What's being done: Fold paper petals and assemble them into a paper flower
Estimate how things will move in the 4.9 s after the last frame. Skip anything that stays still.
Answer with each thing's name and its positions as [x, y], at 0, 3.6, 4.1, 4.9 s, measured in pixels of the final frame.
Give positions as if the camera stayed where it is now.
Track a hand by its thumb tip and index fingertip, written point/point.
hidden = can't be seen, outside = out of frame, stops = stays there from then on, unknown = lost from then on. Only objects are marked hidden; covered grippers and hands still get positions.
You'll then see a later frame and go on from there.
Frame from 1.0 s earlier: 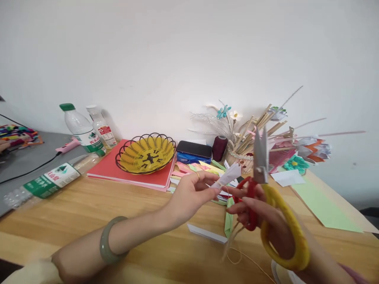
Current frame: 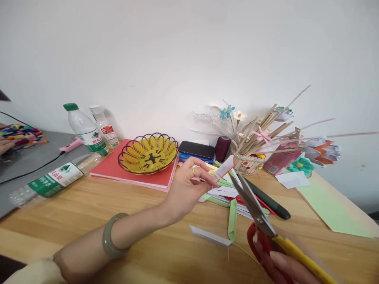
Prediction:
red and white folded paper flower: [220, 172] [221, 175] [223, 185] [226, 192]
left hand: [217, 185]/[218, 186] [221, 173]/[211, 161] [235, 176]/[232, 172] [240, 203]/[234, 194]

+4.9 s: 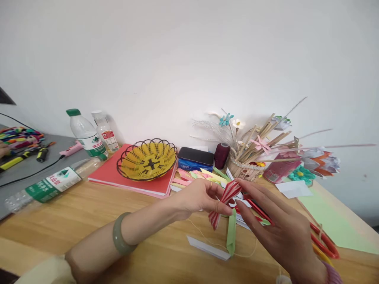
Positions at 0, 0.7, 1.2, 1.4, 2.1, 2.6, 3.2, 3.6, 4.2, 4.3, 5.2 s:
left hand: [237, 215]/[232, 204] [233, 201]/[232, 201] [234, 195]/[231, 192] [235, 201]/[234, 194] [236, 214]/[233, 199] [239, 211]/[224, 192] [242, 216]/[229, 197] [237, 252]/[240, 171] [224, 225]/[236, 181] [224, 223]/[236, 183] [225, 201]/[224, 198]
right hand: [243, 201]/[239, 183] [241, 202]/[241, 198] [220, 216]/[232, 185] [230, 211]/[233, 189] [234, 207]/[231, 197] [235, 203]/[228, 198] [242, 205]/[233, 213] [244, 207]/[234, 212] [239, 205]/[233, 208] [237, 205]/[232, 209] [234, 202]/[233, 208]

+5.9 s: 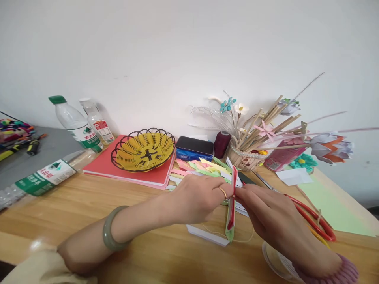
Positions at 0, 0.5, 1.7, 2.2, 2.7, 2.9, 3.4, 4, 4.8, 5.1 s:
red and white folded paper flower: [233, 196] [233, 197] [238, 195] [236, 198] [230, 176] [226, 186] [226, 181] [228, 175] [224, 166] [231, 180]
left hand: [214, 192]/[223, 195] [219, 192]/[224, 195] [241, 211]/[237, 175] [235, 203]/[237, 193] [227, 191]/[234, 161] [231, 192]/[227, 153] [232, 185]/[231, 177] [232, 179]/[228, 172] [228, 168]/[226, 169] [232, 180]/[234, 180]
right hand: [245, 198]/[232, 202] [245, 199]/[236, 207] [246, 201]/[237, 198] [243, 205]/[234, 211] [236, 191]/[232, 170] [241, 182]/[234, 176] [247, 175]/[242, 168] [234, 186]/[229, 183] [234, 196]/[233, 196] [254, 176]/[251, 162]

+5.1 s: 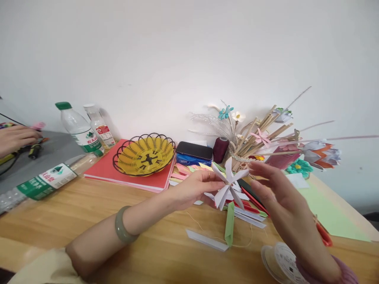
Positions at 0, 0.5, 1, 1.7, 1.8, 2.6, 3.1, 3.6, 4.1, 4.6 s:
red and white folded paper flower: [229, 185] [224, 195] [225, 198] [226, 197] [225, 197] [221, 202] [225, 214] [227, 220] [226, 218] [225, 214]
left hand: [230, 185]/[232, 184] [230, 193]/[223, 182] [231, 195]/[225, 188] [231, 200]/[224, 191] [232, 200]/[223, 192] [226, 199]/[222, 193] [228, 210]/[224, 195] [231, 213]/[223, 195] [227, 213]/[219, 190] [226, 209]/[225, 198]
right hand: [250, 181]/[247, 167] [230, 192]/[229, 189] [232, 194]/[233, 186] [231, 195]/[238, 197] [231, 195]/[238, 197] [228, 194]/[233, 199] [228, 196]/[229, 197] [232, 210]/[228, 211] [228, 214]/[228, 207] [225, 212]/[230, 207]

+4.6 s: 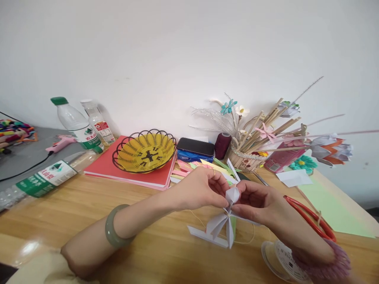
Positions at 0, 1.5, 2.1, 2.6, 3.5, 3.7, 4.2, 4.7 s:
red and white folded paper flower: [229, 211] [208, 230] [208, 229] [225, 190] [227, 190] [227, 188] [228, 191] [229, 191]
left hand: [229, 207]/[229, 195] [215, 170]/[216, 170] [217, 174]/[216, 176] [236, 191]/[236, 184] [240, 189]/[230, 182] [240, 188]/[227, 182] [243, 191]/[230, 185] [241, 189]/[230, 182]
right hand: [229, 210]/[234, 205] [230, 191]/[232, 195] [221, 207]/[215, 214] [233, 186]/[231, 183] [239, 190]/[237, 190] [238, 189]/[238, 187] [240, 195]/[234, 188] [239, 193]/[233, 185]

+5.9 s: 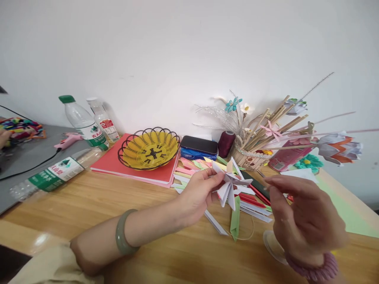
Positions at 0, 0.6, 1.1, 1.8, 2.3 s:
red and white folded paper flower: [229, 181] [231, 183] [232, 186] [233, 198] [230, 197]
left hand: [230, 172]/[232, 175] [236, 176]/[231, 178] [230, 176]/[232, 175] [243, 180]/[232, 185] [235, 181]/[228, 184]
right hand: [268, 191]/[270, 180] [245, 187]/[238, 183] [244, 189]/[238, 183] [243, 205]/[235, 200] [238, 194]/[228, 192]

